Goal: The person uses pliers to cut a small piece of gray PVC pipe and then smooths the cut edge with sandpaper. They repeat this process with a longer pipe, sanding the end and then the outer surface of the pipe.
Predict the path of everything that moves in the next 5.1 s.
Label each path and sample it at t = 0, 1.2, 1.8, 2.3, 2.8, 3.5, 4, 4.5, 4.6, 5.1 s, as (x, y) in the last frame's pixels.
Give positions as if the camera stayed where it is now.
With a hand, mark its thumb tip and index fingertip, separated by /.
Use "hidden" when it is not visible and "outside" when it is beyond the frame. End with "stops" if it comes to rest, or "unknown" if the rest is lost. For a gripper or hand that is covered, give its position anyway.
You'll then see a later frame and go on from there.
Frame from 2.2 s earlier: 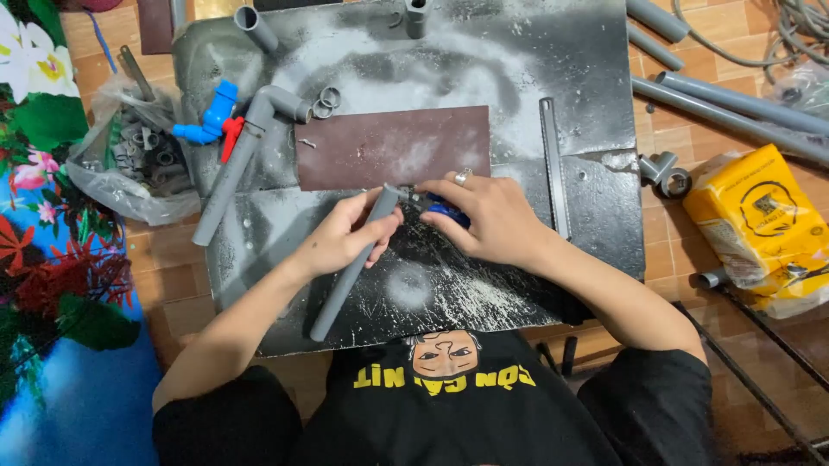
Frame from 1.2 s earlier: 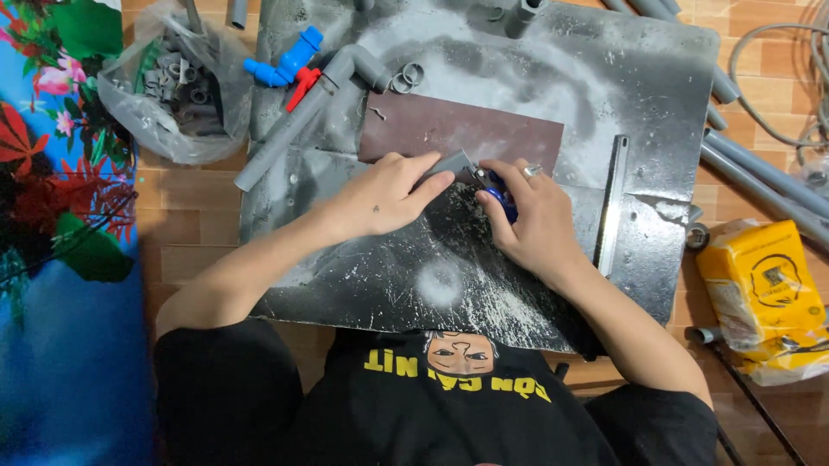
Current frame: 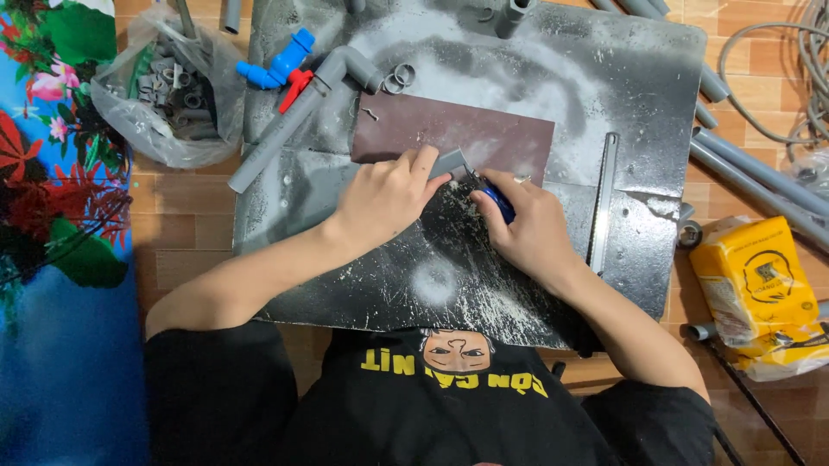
straight gray PVC pipe: (382, 195) (386, 224) (379, 224) stops
left hand: (443, 175)/(424, 152) (441, 182)/(438, 201) (446, 186)/(428, 213) (440, 194)/(429, 193) (441, 193)/(427, 188) (441, 197)/(435, 184) (434, 197)/(424, 173) (436, 190)/(419, 180) (438, 194)/(424, 187) (440, 195)/(431, 176)

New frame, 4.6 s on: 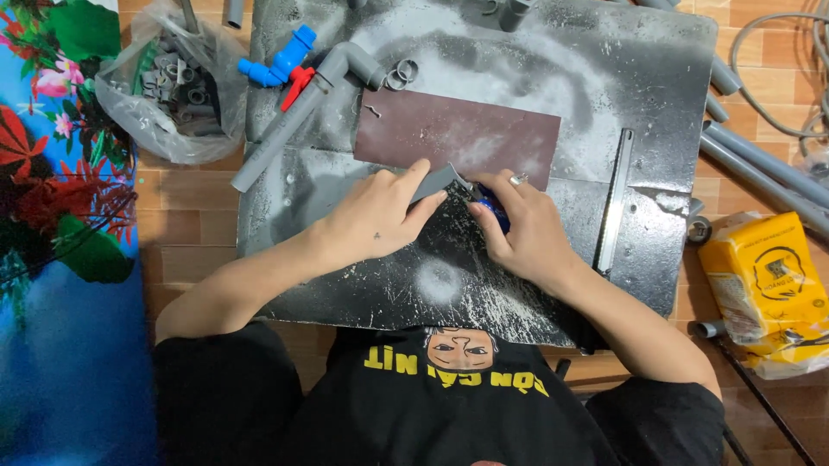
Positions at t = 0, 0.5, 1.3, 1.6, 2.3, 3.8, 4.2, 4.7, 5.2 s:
left hand: (435, 192)/(422, 185) (437, 192)/(428, 173) (427, 179)/(414, 182) (443, 191)/(437, 199) (440, 196)/(452, 191) (433, 199)/(430, 179) (420, 171)/(415, 175) (432, 192)/(431, 185) (416, 181)/(414, 174)
right hand: (472, 202)/(467, 179) (474, 202)/(466, 182) (478, 201)/(473, 192) (482, 197)/(474, 176) (483, 204)/(473, 184) (475, 210)/(474, 191) (477, 206)/(477, 195) (477, 205)/(473, 185) (473, 206)/(476, 191)

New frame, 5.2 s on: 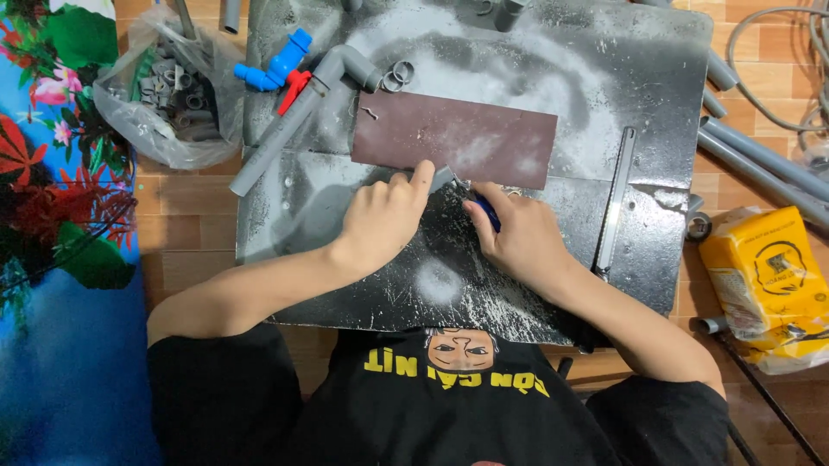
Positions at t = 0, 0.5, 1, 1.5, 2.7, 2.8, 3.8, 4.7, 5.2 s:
straight gray PVC pipe: (374, 214) (376, 213) (376, 214) (376, 202) (376, 190) (373, 188) (372, 188) (373, 196) (367, 193)
blue-handled cutting pliers: (482, 205) (491, 199) (487, 204) (499, 195) (500, 203) stops
left hand: (412, 180)/(410, 174) (430, 193)/(429, 169) (417, 187)/(416, 175) (423, 165)/(424, 155) (456, 190)/(465, 154) (455, 187)/(458, 151) (447, 172)/(473, 144) (454, 174)/(455, 146) (444, 170)/(451, 143)
right hand: (470, 205)/(473, 190) (476, 196)/(469, 181) (476, 201)/(471, 192) (485, 190)/(486, 189) (487, 188)/(486, 187) (488, 184)/(489, 183) (489, 184)/(492, 181) (492, 175)/(487, 145) (498, 179)/(493, 161)

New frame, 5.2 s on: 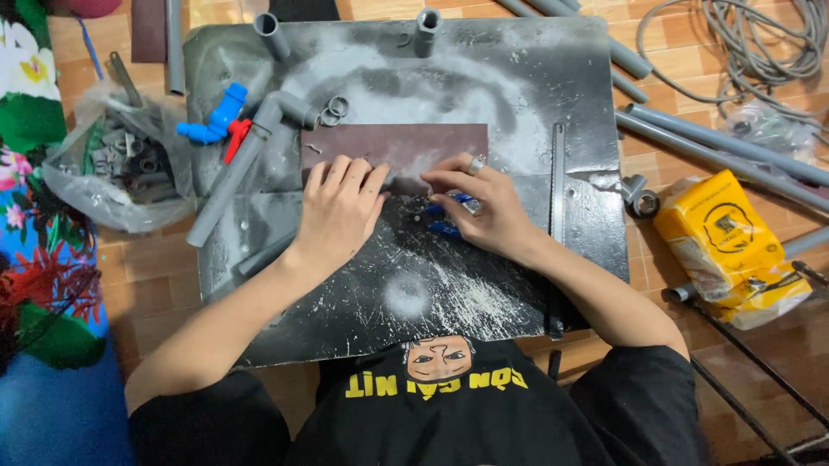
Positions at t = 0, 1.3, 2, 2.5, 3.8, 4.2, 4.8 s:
small cut piece of gray PVC: (430, 190) (418, 215) (422, 211) (418, 214) (413, 217) (413, 215) (417, 208)
left hand: (386, 191)/(386, 165) (422, 209)/(423, 215) (416, 210)/(423, 215) (414, 214)/(418, 216) (416, 212)/(418, 206) (415, 209)/(417, 206) (417, 203)/(423, 199)
right hand: (432, 190)/(422, 175) (420, 216)/(410, 201) (426, 213)/(418, 185) (423, 218)/(417, 189) (414, 224)/(409, 222) (418, 217)/(413, 218) (419, 214)/(418, 203)

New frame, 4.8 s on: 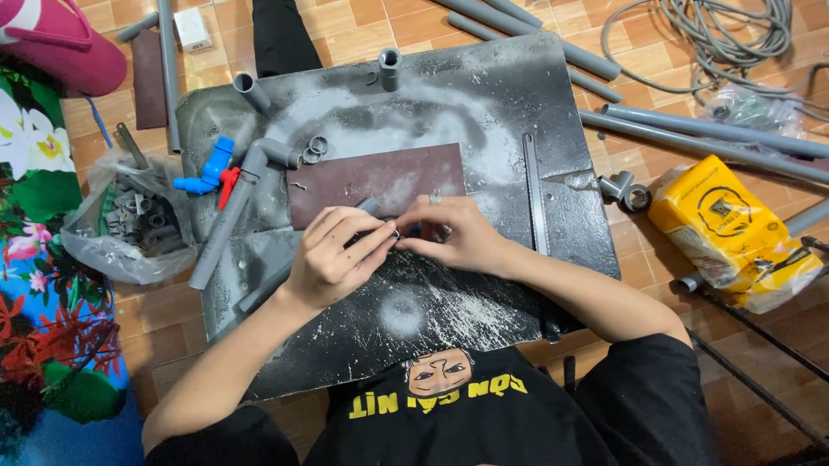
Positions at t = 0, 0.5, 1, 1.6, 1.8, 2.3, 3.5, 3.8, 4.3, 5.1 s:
left hand: (392, 230)/(397, 226) (389, 234)/(397, 232) (392, 240)/(395, 240) (395, 240)/(399, 245) (393, 240)/(399, 242) (393, 247)/(404, 245) (391, 238)/(397, 242) (389, 237)/(392, 241) stops
right hand: (401, 240)/(398, 231) (399, 239)/(402, 230) (397, 244)/(393, 226) (405, 238)/(389, 230) (409, 235)/(391, 228) (420, 231)/(397, 227) (414, 241)/(401, 244) (415, 240)/(401, 249) (408, 241)/(407, 247) (401, 244)/(401, 244)

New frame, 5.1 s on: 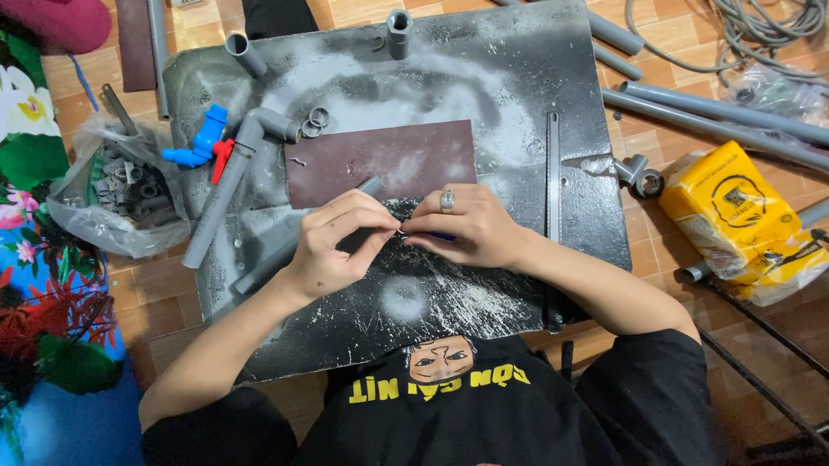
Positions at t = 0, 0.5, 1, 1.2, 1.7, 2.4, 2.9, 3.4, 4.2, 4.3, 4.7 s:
blue-handled cutting pliers: (439, 225) (439, 225) (439, 225) (439, 225) (439, 225) (423, 226) (427, 215) (439, 205) stops
left hand: (392, 217)/(397, 228) (402, 223)/(401, 219) (400, 224)/(404, 226) (402, 225)/(409, 227) (403, 227)/(408, 225) (404, 227)/(404, 224) (404, 229)/(399, 217) (404, 230)/(390, 220) (402, 234)/(383, 225) stops
right hand: (408, 231)/(408, 231) (414, 225)/(410, 228) (412, 230)/(403, 229) (414, 240)/(402, 235) (411, 255)/(401, 242) (403, 232)/(396, 201) (399, 224)/(400, 207) (399, 225)/(395, 203) (405, 228)/(404, 214) stops

